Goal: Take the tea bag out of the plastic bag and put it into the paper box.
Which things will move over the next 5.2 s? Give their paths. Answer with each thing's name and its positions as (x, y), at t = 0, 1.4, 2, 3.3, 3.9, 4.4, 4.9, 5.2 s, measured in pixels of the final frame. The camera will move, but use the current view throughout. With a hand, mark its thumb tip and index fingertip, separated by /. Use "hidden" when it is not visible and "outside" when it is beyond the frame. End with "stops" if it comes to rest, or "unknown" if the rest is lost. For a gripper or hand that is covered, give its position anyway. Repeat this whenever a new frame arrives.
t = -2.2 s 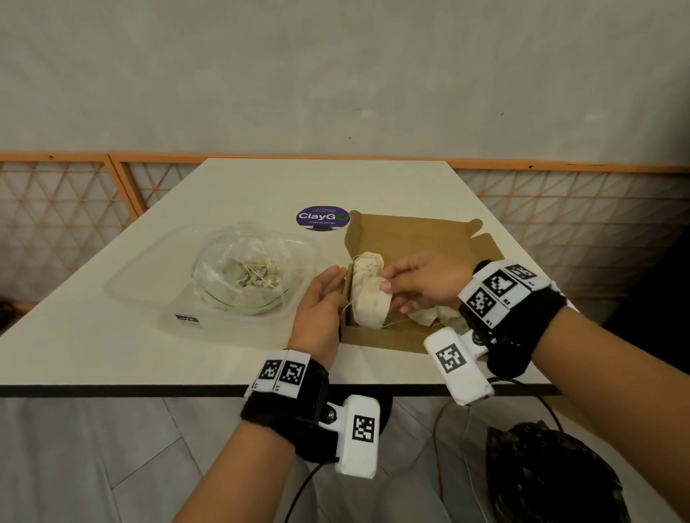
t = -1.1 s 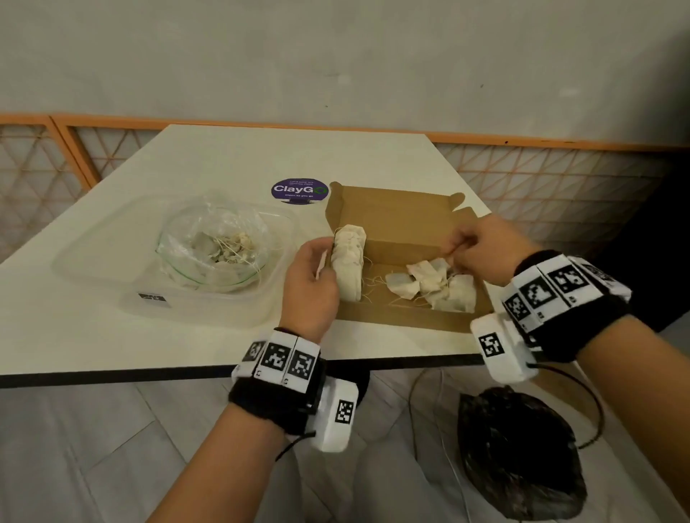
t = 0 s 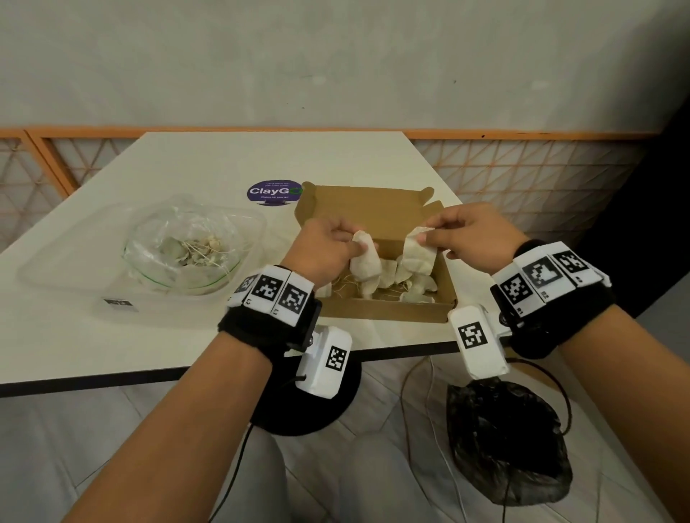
white tea bag: (365, 257) (354, 243) (344, 247) (315, 276) hidden hidden hidden hidden
white tea bag: (417, 251) (359, 238) (347, 243) (316, 281) hidden hidden hidden hidden
white tea bag: hidden hidden hidden hidden (394, 217) (374, 237) hidden hidden
white tea bag: hidden hidden hidden hidden hidden hidden (409, 248) (376, 244)
left hand: (365, 245)/(365, 234) (343, 240)/(348, 238) (338, 250)/(341, 230) (295, 277)/(295, 243) (339, 222)/(338, 205) (367, 233)/(365, 238) (358, 238)/(357, 234) (375, 241)/(374, 236)
right hand: (415, 234)/(415, 230) (352, 232)/(351, 232) (340, 230)/(345, 217) (347, 270)/(351, 258) (387, 228)/(393, 230) (427, 260)/(406, 258) (411, 232)/(410, 230) (383, 229)/(380, 226)

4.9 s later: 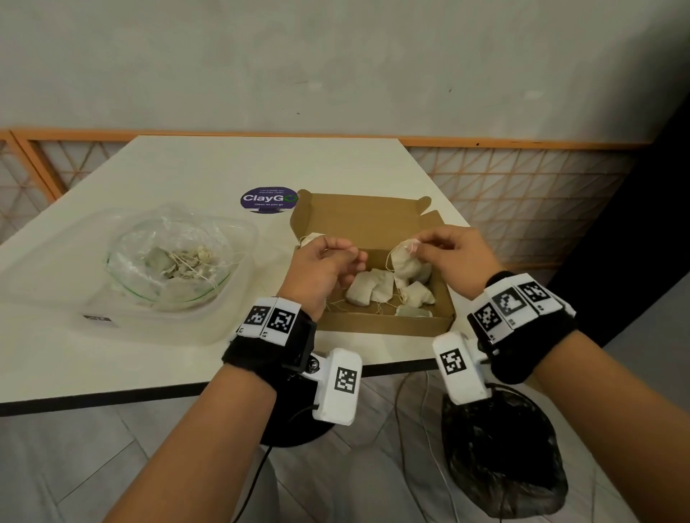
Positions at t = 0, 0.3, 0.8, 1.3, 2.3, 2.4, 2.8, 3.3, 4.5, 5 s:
white tea bag: (406, 260) (374, 256) (353, 246) (351, 247) (349, 242) (350, 240) (350, 243) (361, 256) (342, 239) (345, 242)
white tea bag: hidden hidden hidden hidden hidden (372, 298) (372, 280) (365, 251) (343, 240) (346, 243)
left hand: (355, 250)/(353, 246) (373, 253)/(371, 248) (349, 242)/(351, 249) (345, 243)/(349, 250) (344, 238)/(345, 241) (345, 236)/(345, 240) (346, 238)/(346, 244) (361, 245)/(367, 249) (335, 235)/(339, 232) (342, 238)/(348, 238)
right hand: (409, 244)/(408, 242) (381, 241)/(378, 238) (361, 304)/(356, 296) (366, 299)/(371, 289) (379, 298)/(372, 302) (373, 282)/(370, 287) (378, 275)/(378, 277) (368, 231)/(364, 237) (355, 308)/(355, 308) (373, 268)/(368, 272)

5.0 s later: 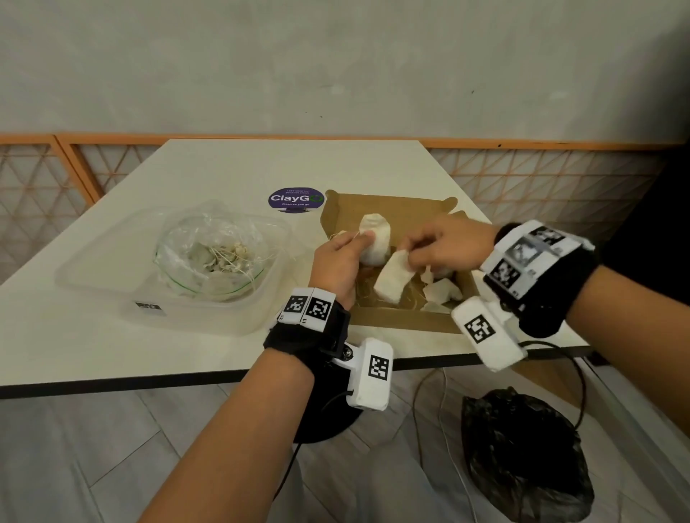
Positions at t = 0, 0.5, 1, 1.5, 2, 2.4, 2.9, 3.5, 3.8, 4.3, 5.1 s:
brown cardboard box: (399, 265) (399, 265) (399, 265) (399, 265) (400, 266) (398, 267) (393, 265) (385, 264) (385, 262) (391, 263) (406, 266)
white tea bag: (374, 239) (382, 242) (383, 248) (386, 245) (391, 247) (363, 250) (352, 246) (354, 255) (356, 255) (375, 244) (375, 244)
white tea bag: (394, 277) (410, 248) (388, 252) (390, 250) (397, 253) (373, 259) (369, 256) (368, 260) (367, 259) (369, 259) hidden
white tea bag: hidden hidden hidden hidden (432, 268) hidden hidden hidden hidden (433, 267) (412, 237)
left hand: (372, 236)/(377, 236) (377, 239)/(382, 239) (378, 233)/(388, 245) (387, 242)/(395, 244) (323, 265)/(319, 231) (325, 275)/(322, 247) (326, 276)/(327, 246) (324, 275)/(325, 245) (327, 270)/(326, 246) (326, 267)/(326, 244) (411, 249)/(411, 243)
right hand: (402, 264)/(399, 269) (411, 224)/(405, 222) (389, 226)/(390, 231) (384, 240)/(384, 233) (397, 241)/(398, 234) (374, 252)/(376, 246) (367, 246)/(375, 237) (379, 266)/(390, 268) (372, 257)/(382, 263) (440, 261)/(437, 253) (412, 246)/(401, 241)

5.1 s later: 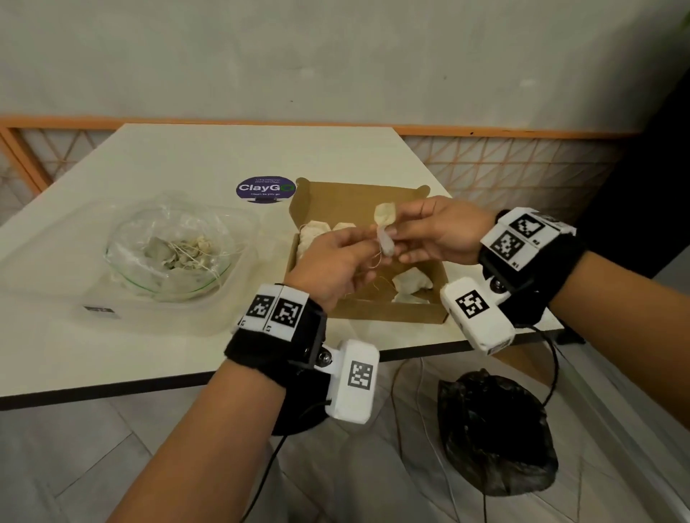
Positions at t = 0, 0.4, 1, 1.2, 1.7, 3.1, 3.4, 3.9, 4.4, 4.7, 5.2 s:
white tea bag: (385, 228) (388, 233) (380, 243) (368, 235) (365, 239) (354, 234) (358, 235) (387, 248) (350, 261) (347, 253) (348, 255)
white tea bag: (412, 281) (412, 281) (412, 281) (406, 283) (402, 247) (356, 236) (359, 237) (388, 250) (350, 264) (347, 256) (348, 258)
left hand: (383, 240)/(384, 234) (389, 245)/(381, 243) (375, 241)/(371, 242) (362, 235)/(358, 237) (359, 238)/(358, 235) (346, 237)/(352, 231) (353, 237)/(357, 234) (326, 228)/(340, 224) (299, 269)/(306, 238) (298, 272)/(307, 238) (311, 239)/(308, 215)
right hand: (384, 237)/(373, 233) (398, 203)/(390, 222) (414, 256)/(405, 254) (432, 302)/(405, 304) (408, 252)/(408, 253) (409, 263)/(403, 269) (399, 296)/(395, 291) (376, 233)/(378, 226) (355, 251)/(353, 249) (351, 222)/(352, 217) (390, 297)/(386, 287)

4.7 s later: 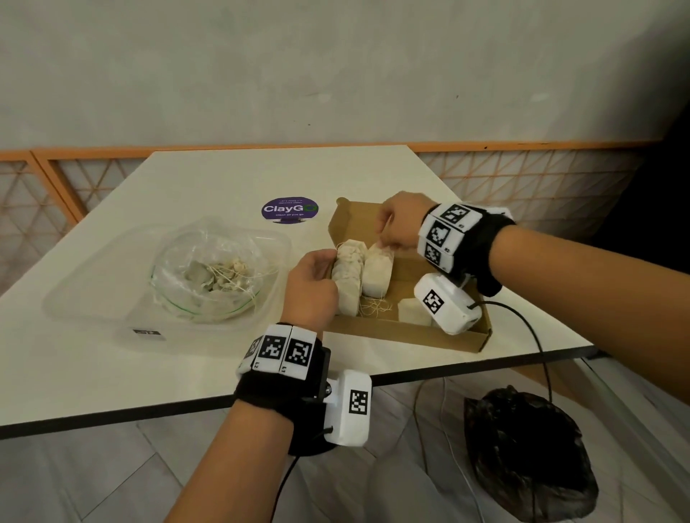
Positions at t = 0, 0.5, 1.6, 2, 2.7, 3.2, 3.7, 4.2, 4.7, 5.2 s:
brown cardboard box: (410, 279) (411, 278) (413, 278) (413, 278) (413, 278) (413, 278) (411, 277) (405, 275) (397, 273) (389, 270)
white tea bag: (413, 312) (413, 300) (394, 251) (381, 259) (377, 279) (379, 297) (373, 282) stops
white tea bag: (437, 317) (435, 317) (409, 285) (437, 267) (431, 282) (436, 278) (414, 274) (401, 261) stops
left hand: (329, 291)/(337, 258) (342, 259)/(338, 236) (387, 258)/(385, 263) (372, 251)/(371, 250) (368, 266)/(368, 261) (385, 278)/(401, 286) (338, 267)/(359, 254) (329, 302)/(340, 270) (335, 300)/(338, 263) (339, 300)/(336, 265)
right hand: (380, 241)/(379, 236) (421, 315)/(417, 304) (409, 290)/(412, 259) (439, 260)/(438, 258) (430, 266)/(434, 268) (441, 259)/(439, 262) (425, 258)/(422, 256) (428, 229)/(429, 227) (386, 291)/(386, 305) (415, 271)/(406, 273)

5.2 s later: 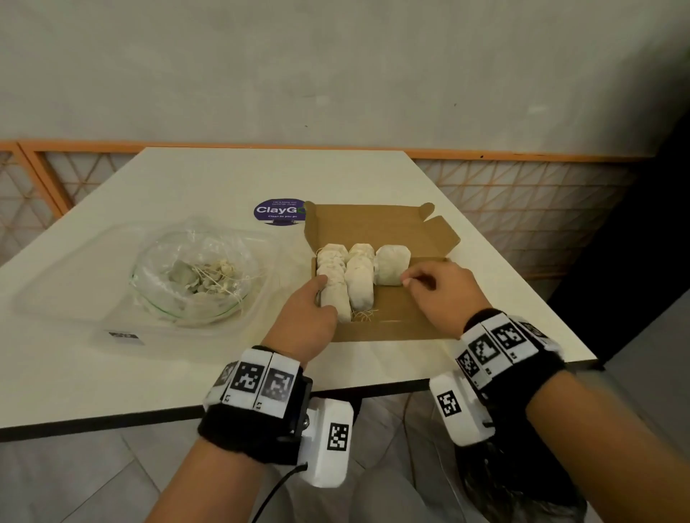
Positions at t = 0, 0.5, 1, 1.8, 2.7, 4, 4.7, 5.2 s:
clear plastic zip bag: (195, 274) (195, 274) (182, 285) (189, 293) (165, 284) stops
bunch of white tea bags: (197, 277) (197, 277) (204, 272) (213, 265) (224, 231) (221, 241) (335, 223) (402, 255)
left hand: (330, 305)/(328, 269) (146, 206)/(148, 189) (167, 269)/(166, 275) (204, 287)/(201, 263) (222, 258)/(221, 247) (198, 234)/(206, 215) (300, 210)/(314, 199) (399, 265)/(392, 258)
right hand: (409, 277)/(399, 279) (381, 296)/(377, 293) (198, 286)/(189, 262) (216, 286)/(210, 262) (229, 226)/(229, 224) (230, 235)/(241, 243) (358, 210)/(345, 215) (415, 233)/(408, 244)

